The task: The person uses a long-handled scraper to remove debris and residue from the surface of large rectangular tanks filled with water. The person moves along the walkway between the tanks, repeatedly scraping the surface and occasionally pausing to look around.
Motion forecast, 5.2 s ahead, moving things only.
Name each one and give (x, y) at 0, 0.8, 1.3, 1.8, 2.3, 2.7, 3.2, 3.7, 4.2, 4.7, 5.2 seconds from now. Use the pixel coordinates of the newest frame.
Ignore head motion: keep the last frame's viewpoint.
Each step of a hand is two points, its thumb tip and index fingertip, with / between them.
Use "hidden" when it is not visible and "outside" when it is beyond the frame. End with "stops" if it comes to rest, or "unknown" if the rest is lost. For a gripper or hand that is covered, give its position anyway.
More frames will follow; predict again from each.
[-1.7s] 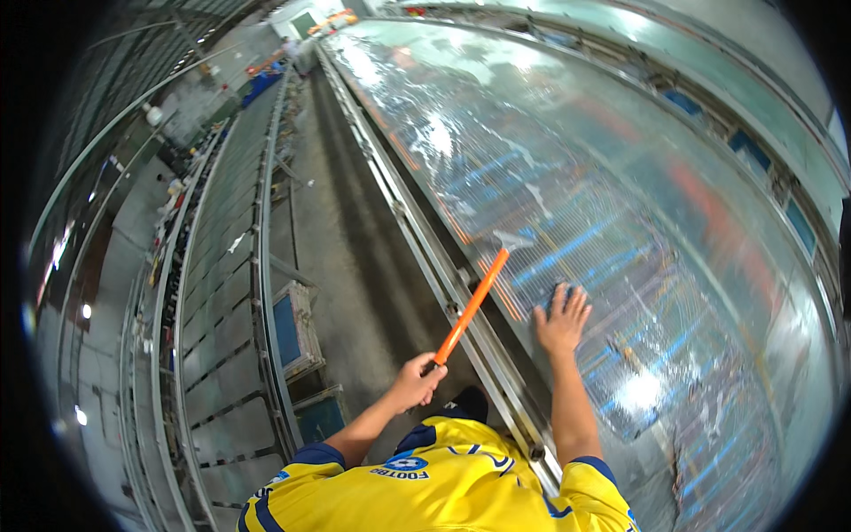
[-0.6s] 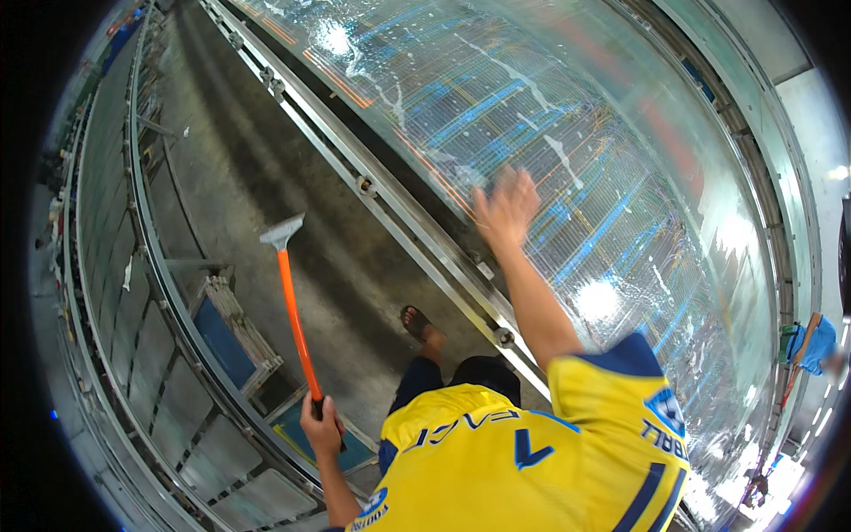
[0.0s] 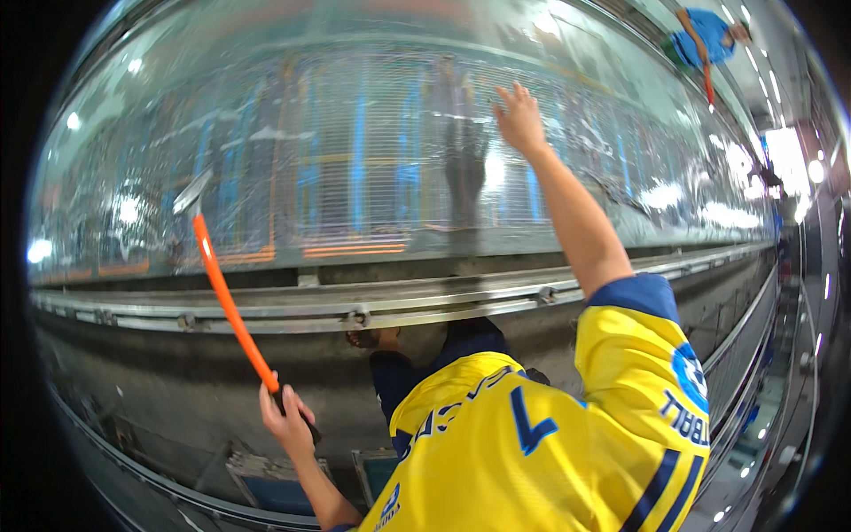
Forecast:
orange long-handled scraper: (234, 317) (619, 205) (635, 256) (623, 275) (629, 271) (632, 261) (571, 253) (465, 239) (613, 265) (582, 263) (491, 280)
left hand: (285, 388)/(273, 371) (613, 236)/(626, 221) (622, 242)/(608, 241) (605, 253)/(592, 255) (602, 256)/(582, 258) (594, 246)/(580, 252) (540, 261)/(537, 257) (417, 226)/(402, 233) (580, 259)/(569, 258) (549, 250)/(531, 257) (442, 271)/(444, 266)
right hand: (494, 110)/(499, 92) (661, 265)/(655, 257) (686, 297)/(686, 281) (670, 320)/(662, 307) (684, 304)/(684, 287) (693, 286)/(687, 273) (660, 277)/(652, 263) (567, 267)/(554, 252) (680, 295)/(674, 281) (663, 287)/(655, 268) (598, 300)/(591, 295)

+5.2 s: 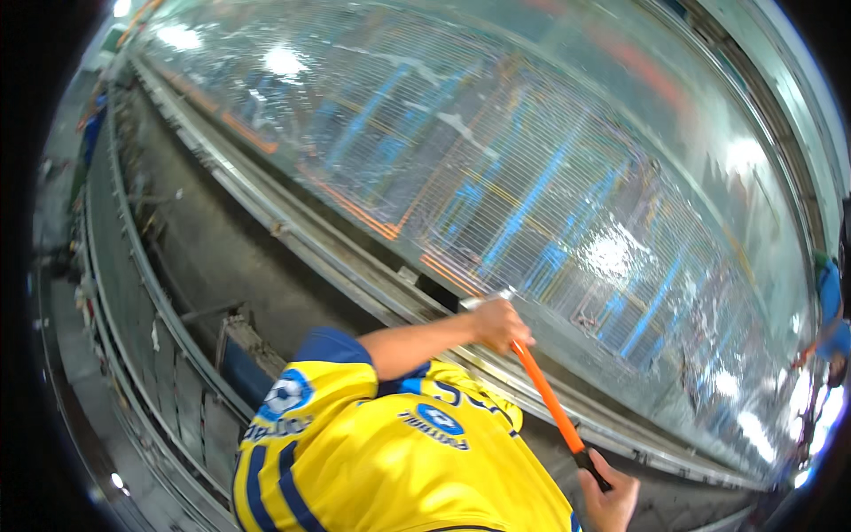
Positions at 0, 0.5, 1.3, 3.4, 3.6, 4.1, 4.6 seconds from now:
orange long-handled scraper: (543, 387) (547, 373) (557, 400) (337, 272) (334, 269) (416, 344) (330, 261)
left hand: (515, 343)/(519, 341) (518, 318)/(532, 319) (545, 355)/(525, 348) (350, 239)/(340, 234) (356, 225)/(344, 217) (438, 300)/(420, 285) (358, 226)/(344, 217)
right hand: (592, 470)/(592, 460) (574, 465)/(588, 445) (593, 490)/(613, 466) (365, 443)/(340, 416) (361, 430)/(339, 410) (434, 524)/(405, 503) (328, 430)/(305, 405)

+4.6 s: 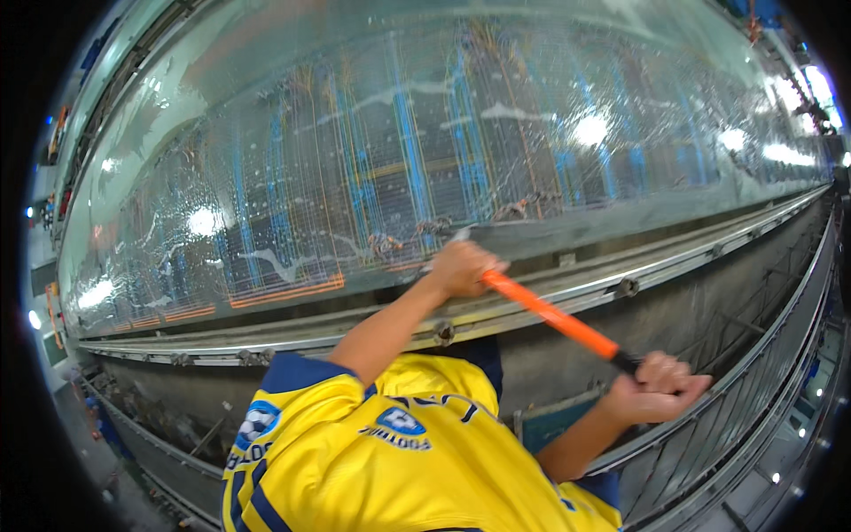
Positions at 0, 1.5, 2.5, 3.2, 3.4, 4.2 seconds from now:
orange long-handled scraper: (548, 313) (357, 323) (495, 342) (522, 350) (522, 336) (359, 353)
left hand: (502, 269)/(480, 275) (346, 271)/(331, 277) (471, 294)/(450, 292) (497, 286)/(473, 288) (489, 283)/(467, 289) (348, 296)/(328, 300)
right hand: (708, 385)/(672, 401) (511, 403)/(485, 409) (641, 472)/(608, 475) (651, 473)/(619, 475) (679, 440)/(643, 452) (496, 471)/(468, 473)

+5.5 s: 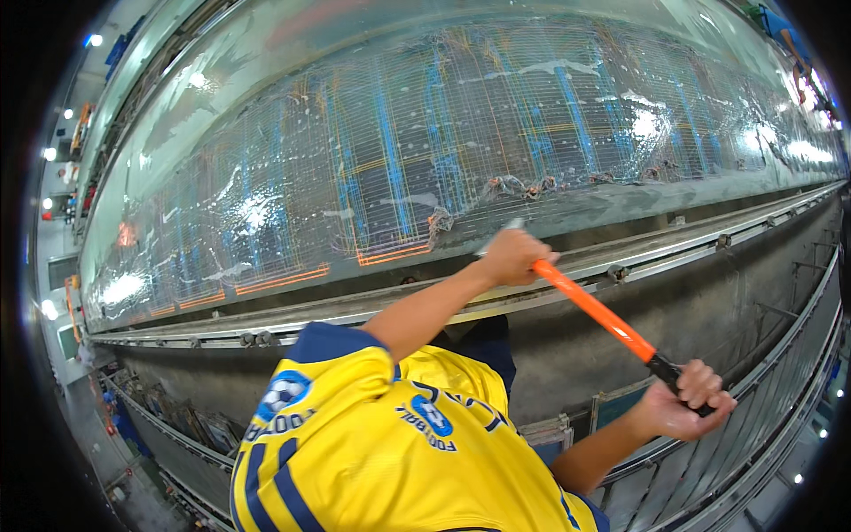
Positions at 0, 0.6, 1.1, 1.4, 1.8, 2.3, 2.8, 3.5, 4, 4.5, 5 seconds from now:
orange long-handled scraper: (593, 307) (502, 320) (352, 301) (527, 339) (555, 300) (505, 312) (388, 328) (442, 318) (293, 342) (381, 356) (337, 338)
left hand: (553, 262)/(528, 265) (482, 277)/(458, 283) (344, 254)/(326, 263) (504, 273)/(478, 268) (529, 253)/(508, 250) (478, 273)/(460, 273) (375, 277)/(358, 285) (436, 277)/(413, 280) (304, 298)/(293, 299) (393, 294)/(378, 290) (339, 301)/(337, 296)
right hand: (734, 398)/(708, 404) (671, 426)/(638, 433) (459, 384)/(443, 386) (632, 464)/(607, 460) (677, 413)/(648, 412) (665, 424)/(631, 430) (538, 415)/(516, 419) (602, 447)/(558, 448) (346, 453)/(330, 443) (446, 517)/(425, 503) (406, 468)/(383, 458)

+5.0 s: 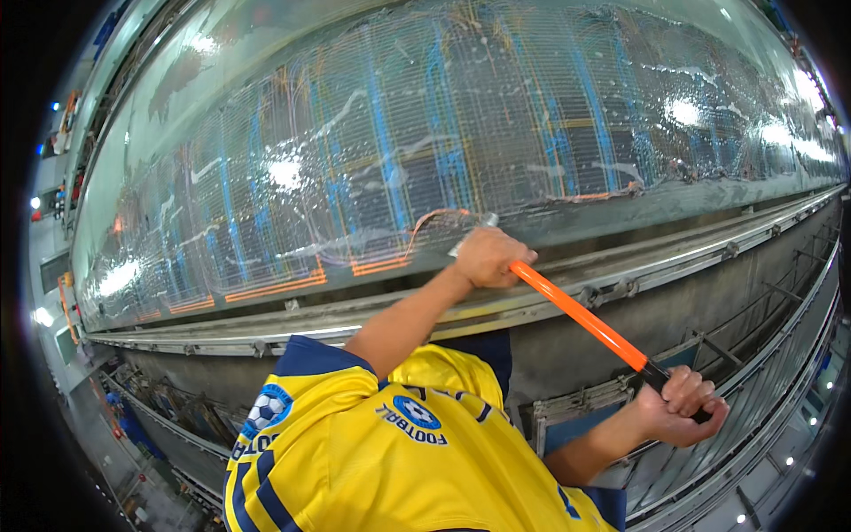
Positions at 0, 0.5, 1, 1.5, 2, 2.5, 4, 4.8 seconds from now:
orange long-handled scraper: (578, 313) (598, 328) (451, 341) (432, 330) (481, 335) (317, 323) (319, 359) (303, 357)
left hand: (523, 270)/(521, 263) (559, 264)/(537, 263) (428, 288)/(417, 287) (400, 275)/(401, 268) (454, 281)/(441, 279) (321, 276)/(310, 277) (317, 302)/(312, 301) (309, 303)/(295, 305)
right hand: (725, 400)/(699, 407) (708, 448)/(685, 447) (617, 471)/(582, 467) (589, 461)/(561, 458) (619, 456)/(587, 455) (423, 442)/(402, 437) (411, 499)/(390, 487) (381, 492)/(363, 477)

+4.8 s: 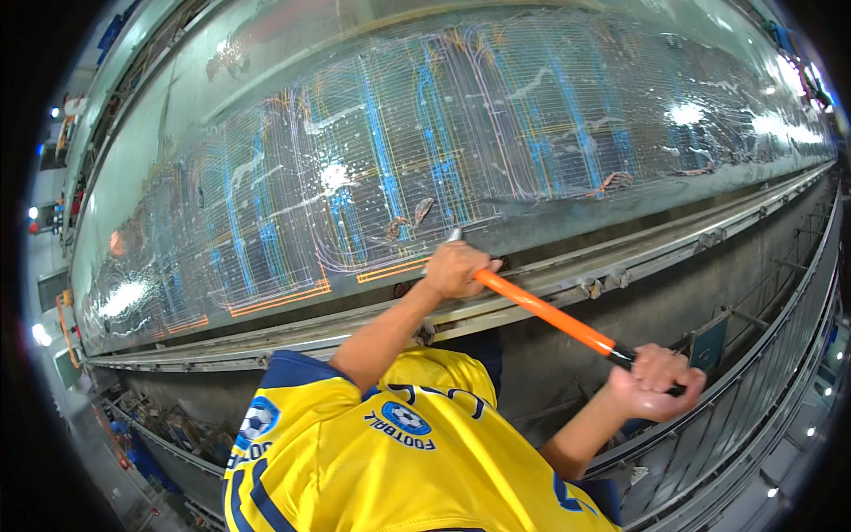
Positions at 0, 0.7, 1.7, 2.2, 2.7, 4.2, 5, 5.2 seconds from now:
orange long-handled scraper: (545, 311) (589, 308) (473, 336) (553, 319) (379, 351) (257, 367) (355, 365) (307, 361)
left hand: (501, 267)/(477, 273) (546, 265)/(521, 268) (446, 281)/(421, 283) (520, 271)/(492, 274) (370, 299)/(349, 306) (265, 319)/(252, 324) (361, 308)/(344, 311) (314, 315)/(301, 319)
right hand: (703, 379)/(682, 379) (733, 390)/(710, 396) (625, 446)/(598, 447) (705, 422)/(680, 426) (523, 465)/(496, 460) (308, 459)/(303, 455) (442, 522)/(419, 506) (371, 503)/(353, 485)

